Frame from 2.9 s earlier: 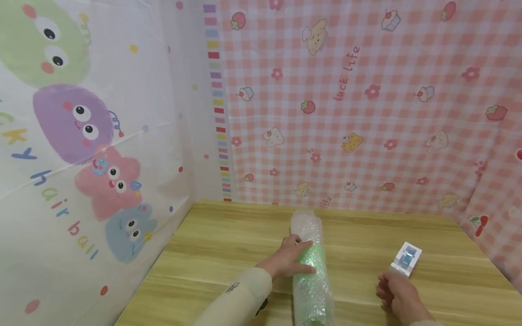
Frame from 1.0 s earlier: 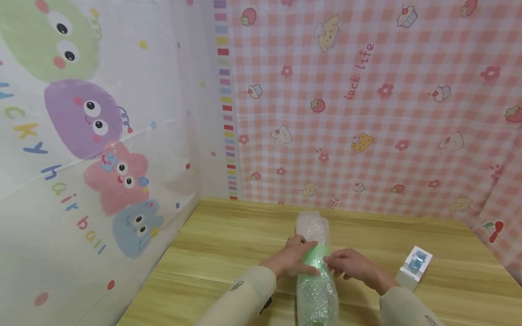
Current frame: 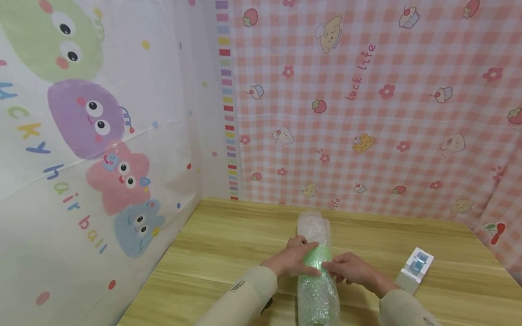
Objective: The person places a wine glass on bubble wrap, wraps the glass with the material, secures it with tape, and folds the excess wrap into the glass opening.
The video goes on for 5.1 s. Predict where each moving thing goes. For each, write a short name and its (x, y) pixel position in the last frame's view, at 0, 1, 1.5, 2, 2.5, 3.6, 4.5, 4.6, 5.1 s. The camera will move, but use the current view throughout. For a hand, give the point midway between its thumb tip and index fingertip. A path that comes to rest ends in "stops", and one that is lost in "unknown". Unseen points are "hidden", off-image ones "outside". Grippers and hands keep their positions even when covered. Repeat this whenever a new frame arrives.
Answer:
green wine glass wrapped in bubble wrap: (316, 271) (316, 271) (314, 271) (312, 271) (308, 270) (314, 244) (314, 235) stops
left hand: (316, 253) (314, 253) (312, 253) (308, 251) (301, 246) (304, 230) (306, 232) (307, 230) (311, 220)
right hand: (324, 265) (322, 270) (324, 272) (321, 274) (314, 270) (318, 240) stops

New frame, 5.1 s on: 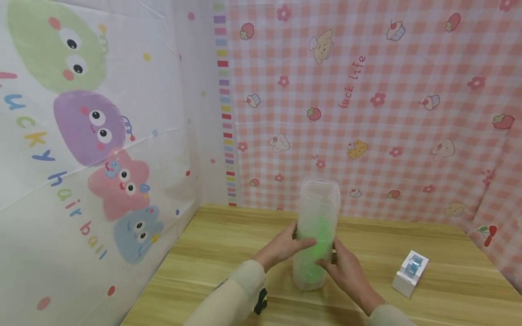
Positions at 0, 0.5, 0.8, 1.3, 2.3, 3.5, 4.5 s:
green wine glass wrapped in bubble wrap: (315, 238) (314, 239) (314, 240) (313, 242) (312, 248) (310, 251) (309, 253)
right hand: (315, 242) (316, 222) (313, 219) (311, 220) (312, 226) (310, 223) (313, 217)

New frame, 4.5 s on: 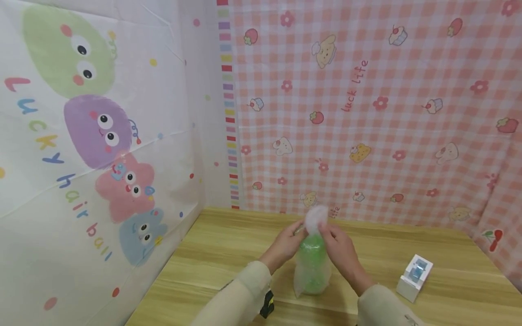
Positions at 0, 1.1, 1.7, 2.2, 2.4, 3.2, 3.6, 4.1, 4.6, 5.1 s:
left hand: (306, 218) (306, 223) (306, 221) (306, 226) (305, 228) (309, 237) (310, 238) (308, 239) (310, 236) (306, 234)
right hand: (316, 220) (313, 220) (315, 227) (317, 225) (317, 230) (318, 236) (319, 238) (316, 234) stops

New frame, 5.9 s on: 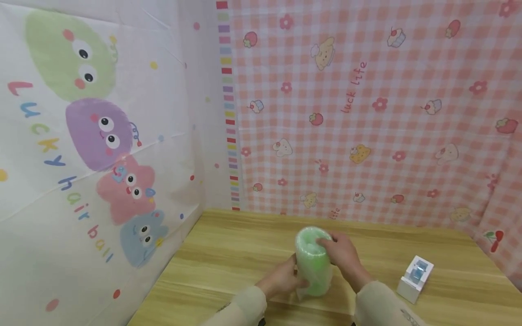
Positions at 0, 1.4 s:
right hand: (315, 233) (321, 275)

